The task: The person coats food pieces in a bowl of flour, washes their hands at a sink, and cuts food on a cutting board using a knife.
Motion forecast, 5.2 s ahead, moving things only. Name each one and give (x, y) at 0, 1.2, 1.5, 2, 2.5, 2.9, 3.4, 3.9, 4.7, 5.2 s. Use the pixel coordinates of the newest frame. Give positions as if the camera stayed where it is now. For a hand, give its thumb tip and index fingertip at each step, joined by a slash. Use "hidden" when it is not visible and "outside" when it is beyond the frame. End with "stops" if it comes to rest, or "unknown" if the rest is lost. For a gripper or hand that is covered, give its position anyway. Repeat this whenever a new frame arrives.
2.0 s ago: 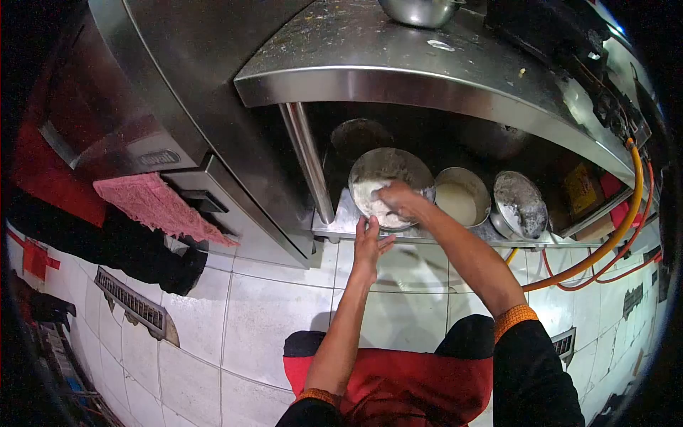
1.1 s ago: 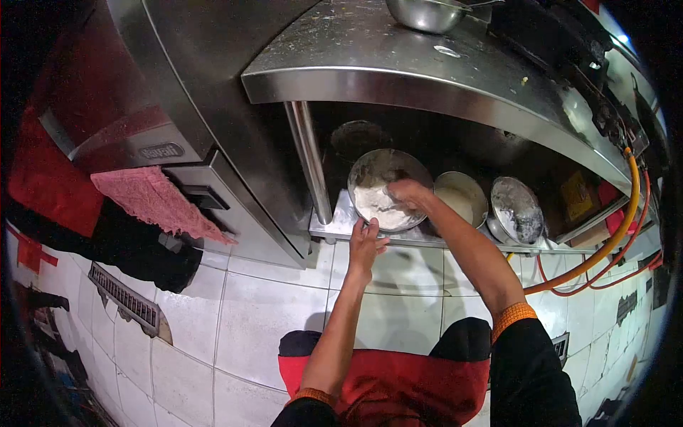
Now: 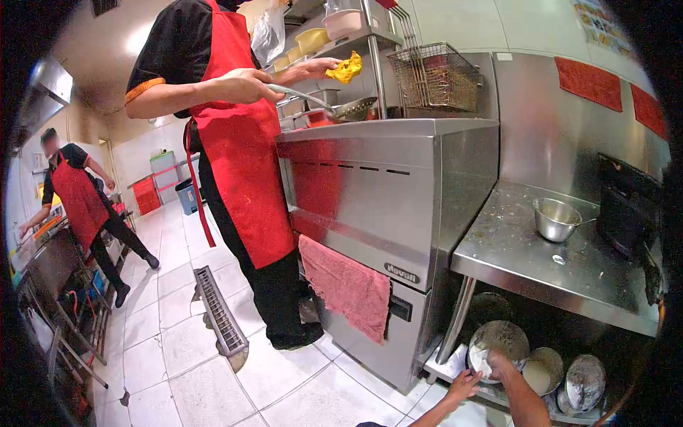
large steel bowl of flour: (498, 350) (497, 349) (499, 348) (498, 348) (499, 348) (498, 347) (500, 347) (500, 349) (496, 352) (514, 415)
left hand: (481, 372)/(474, 371) (479, 373)/(476, 375) (481, 370)/(472, 371) (483, 374)/(473, 374) (480, 370)/(478, 374) (473, 372)/(475, 372) (475, 366)/(471, 364) (472, 368)/(472, 367) (480, 370)/(471, 370) (499, 425)/(469, 424)
right hand: (482, 354)/(476, 358) (483, 357)/(490, 356) (485, 365)/(490, 364) (498, 363)/(499, 361) (486, 376)/(489, 373) (479, 368)/(484, 362) (471, 362)/(478, 361) (489, 344)/(479, 346) (473, 377)/(477, 365) outside

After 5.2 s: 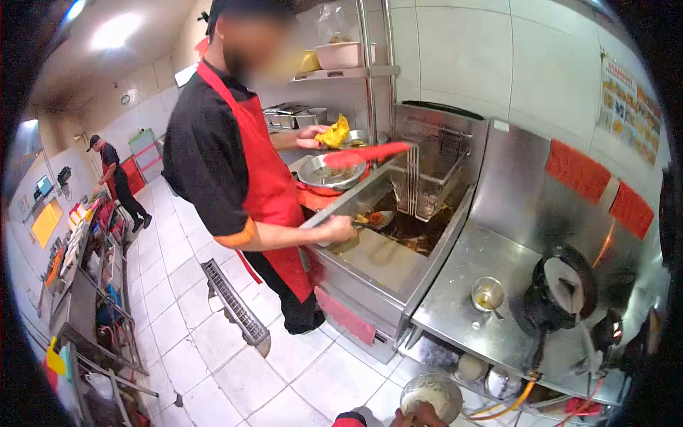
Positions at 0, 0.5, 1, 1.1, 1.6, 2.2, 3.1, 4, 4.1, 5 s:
large steel bowl of flour: (431, 399) (462, 400) (468, 375) (465, 374) (456, 378) (453, 373) (461, 381) (473, 368) (473, 370) (466, 361)
left hand: (422, 403)/(413, 399) (428, 419)/(412, 402) (436, 408)/(416, 390) (433, 398)/(411, 380) (424, 406)/(409, 392) (420, 404)/(405, 389) (428, 402)/(413, 393) (439, 405)/(426, 385) (440, 397)/(428, 379) (429, 395)/(422, 374)
right hand: (409, 411)/(414, 402) (432, 406)/(434, 400) (445, 418)/(465, 383) (437, 418)/(460, 385) (427, 409)/(439, 390) (427, 395)/(427, 386) (423, 405)/(430, 386) (439, 374)/(448, 365) (437, 374)/(447, 365) (446, 394)/(447, 369)

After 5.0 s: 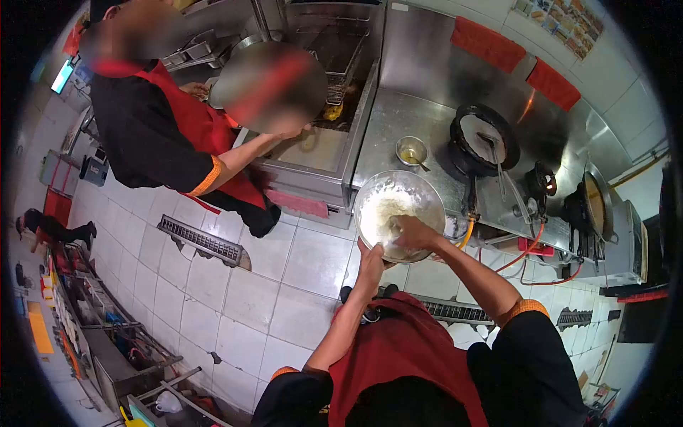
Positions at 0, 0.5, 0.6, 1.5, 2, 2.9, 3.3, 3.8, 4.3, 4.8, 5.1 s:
large steel bowl of flour: (400, 215) (402, 211) (403, 212) (416, 217) (411, 217) (411, 219) (406, 217) (406, 224) (406, 219) (399, 216) (398, 215)
flour-coated food pieces: (393, 226) (400, 218) (396, 223) (407, 208) (403, 215) hidden hidden hidden hidden hidden hidden
right hand: (396, 242)/(390, 223) (404, 248)/(402, 239) (396, 236)/(397, 226) (400, 208)/(402, 212) (403, 223)/(406, 213) (407, 213)/(410, 197) (395, 230)/(399, 214) (390, 230)/(392, 215) (392, 203)/(379, 208) (385, 216)/(390, 208) (381, 224)/(385, 200)

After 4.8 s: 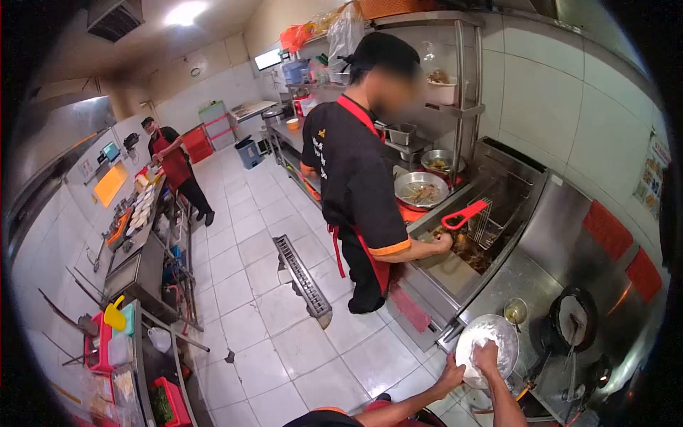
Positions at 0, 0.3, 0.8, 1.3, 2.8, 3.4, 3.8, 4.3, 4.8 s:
large steel bowl of flour: (487, 349) (487, 347) (487, 351) (487, 350) (490, 349) (492, 352) (491, 349) (484, 349) (474, 335)
left hand: (463, 365)/(455, 352) (464, 368)/(459, 352) (464, 369)/(459, 356) (465, 369)/(460, 356) (467, 367)/(458, 352) (469, 371)/(461, 354) (467, 369)/(461, 355) (461, 368)/(457, 355) (454, 353)/(449, 341)
right hand: (475, 347)/(481, 343) (473, 348)/(484, 334) (466, 370)/(473, 356) (482, 372)/(486, 363) (499, 338)/(489, 335) (491, 336)/(493, 337) (469, 370)/(473, 365) (482, 351)/(481, 351) (478, 335)/(482, 332)

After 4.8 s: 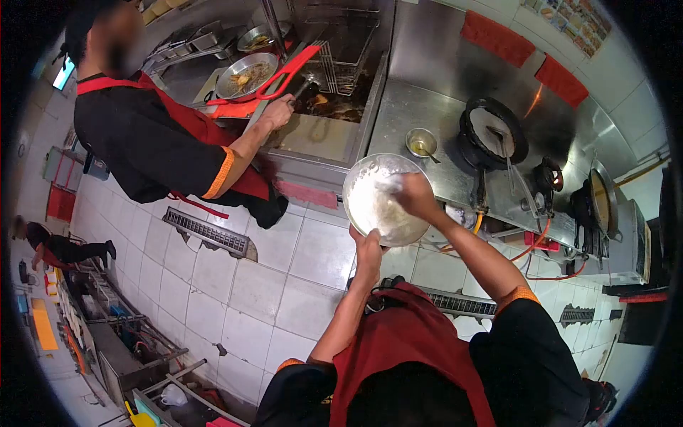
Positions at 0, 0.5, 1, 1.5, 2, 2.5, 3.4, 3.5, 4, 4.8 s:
large steel bowl of flour: (387, 200) (359, 190) (306, 188) (266, 120) (221, 107) (207, 181) (390, 205) (393, 201) (404, 201) (404, 201)
flour-coated food pieces: hidden (351, 205) (320, 198) (288, 117) (279, 85) (311, 102) hidden hidden hidden hidden
handful of white tofu blocks: hidden hidden hidden hidden hidden hidden hidden hidden (192, 152) (216, 139)
left hand: (376, 234)/(362, 220) (354, 226)/(345, 216) (305, 222)/(296, 210) (273, 160)/(271, 158) (233, 158)/(231, 163) (217, 244)/(218, 237) (384, 221)/(383, 216) (390, 221)/(390, 216) (257, 266)/(261, 264) (114, 137)/(113, 135)
right hand: (392, 196)/(395, 190) (367, 217)/(355, 208) (332, 190)/(319, 182) (286, 110)/(283, 111) (291, 80)/(287, 79) (309, 104)/(313, 105) (412, 248)/(416, 242) (408, 245)/(409, 241) (232, 188)/(232, 186) (217, 138)/(220, 135)

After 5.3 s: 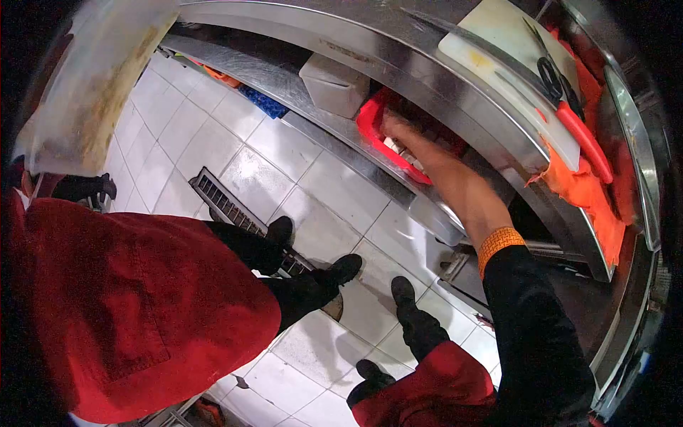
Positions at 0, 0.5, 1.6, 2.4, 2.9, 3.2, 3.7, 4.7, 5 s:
handful of white tofu blocks: (393, 142) (397, 127) hidden hidden hidden hidden hidden hidden hidden
left hand: (80, 53)/(78, 45) (87, 55)/(86, 43) (443, 415)/(439, 397) (407, 397)/(404, 380) outside outside unknown
right hand: (372, 125)/(375, 115) (399, 110)/(401, 103) unknown

